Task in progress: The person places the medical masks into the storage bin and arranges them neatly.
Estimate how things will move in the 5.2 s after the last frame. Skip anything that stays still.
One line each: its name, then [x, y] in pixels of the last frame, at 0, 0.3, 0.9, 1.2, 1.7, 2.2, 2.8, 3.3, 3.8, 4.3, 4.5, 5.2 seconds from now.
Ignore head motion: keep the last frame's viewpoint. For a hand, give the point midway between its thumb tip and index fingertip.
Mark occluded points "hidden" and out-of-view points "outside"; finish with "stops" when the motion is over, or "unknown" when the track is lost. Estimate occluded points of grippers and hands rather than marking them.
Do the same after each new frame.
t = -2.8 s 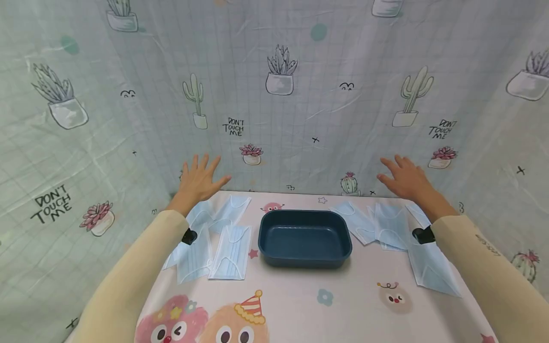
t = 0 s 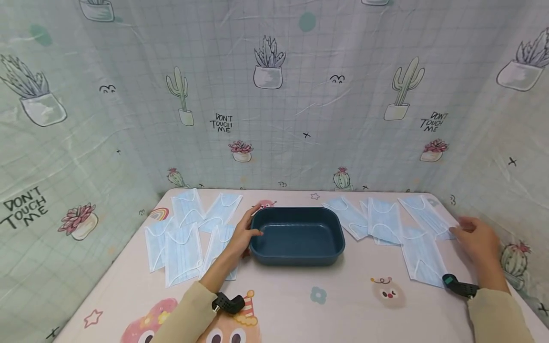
light blue medical mask: [428, 215] [426, 214] [425, 219] [426, 219] [436, 207] [431, 193] [407, 187] [386, 189] [359, 195] [329, 204] [317, 210] [298, 233]
right hand: [460, 225] [455, 227] [457, 228] [458, 223] [465, 209] [463, 186] [441, 178] [415, 179] [381, 180] [343, 184] [330, 192] [308, 216]

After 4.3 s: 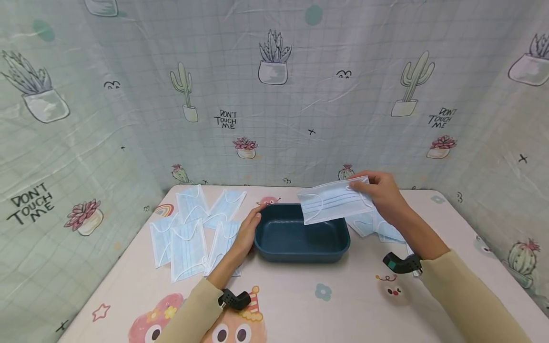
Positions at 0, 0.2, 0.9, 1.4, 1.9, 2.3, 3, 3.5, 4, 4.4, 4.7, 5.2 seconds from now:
light blue medical mask: [335, 201] [324, 207] [305, 230] [303, 235] [300, 238] stops
right hand: [349, 181] [336, 189] [313, 214] [307, 219] [307, 224] [309, 224] [311, 227] [312, 225] [311, 224] [309, 220] [313, 216] [346, 211]

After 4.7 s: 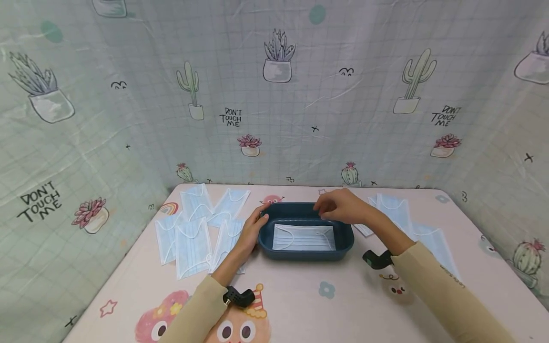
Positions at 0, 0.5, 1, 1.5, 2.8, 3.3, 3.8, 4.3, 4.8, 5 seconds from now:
light blue medical mask: [437, 248] [437, 248] [437, 248] [437, 248] [437, 248] [439, 244] [442, 240] [445, 236] [445, 223] [446, 218]
right hand: [317, 214] [350, 209] [384, 205] [406, 207] unknown

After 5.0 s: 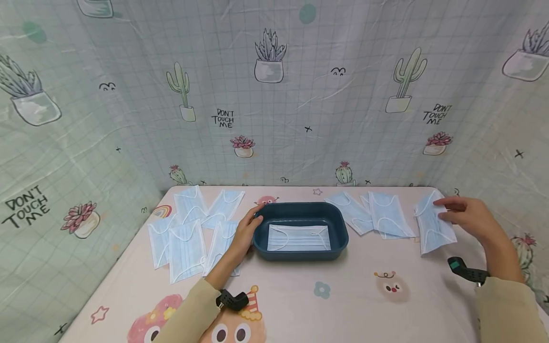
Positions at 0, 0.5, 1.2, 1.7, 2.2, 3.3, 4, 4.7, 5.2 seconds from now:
light blue medical mask: [435, 222] [434, 209] [420, 201] [413, 198] [398, 199] [336, 199] [313, 214] [302, 229] [301, 235]
right hand: [438, 208] [438, 198] [422, 190] [416, 188] [400, 188] [331, 185] [306, 202] [294, 218] [292, 226]

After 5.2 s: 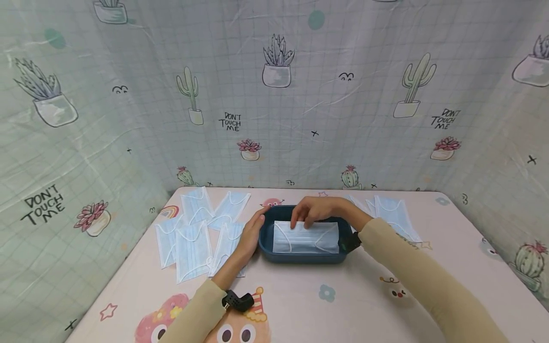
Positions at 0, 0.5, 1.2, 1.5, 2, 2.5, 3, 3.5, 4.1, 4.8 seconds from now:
right hand: [298, 229] [295, 229] [296, 227] [295, 226] [295, 223] [304, 212] [352, 202] [389, 198] [406, 201] [411, 208]

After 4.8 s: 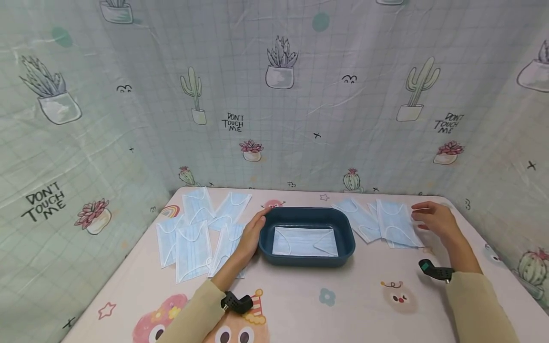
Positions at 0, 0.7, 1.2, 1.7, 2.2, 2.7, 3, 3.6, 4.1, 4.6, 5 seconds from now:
light blue medical mask: [395, 222] [395, 222] [394, 223] [398, 223] [399, 217] [403, 213] [403, 207] [401, 201] [400, 201] [394, 201] [391, 200]
right hand: [413, 211] [411, 219] [409, 222] [411, 219] [409, 212] [408, 204] [406, 197] [402, 190] [398, 188] [392, 187] [389, 188]

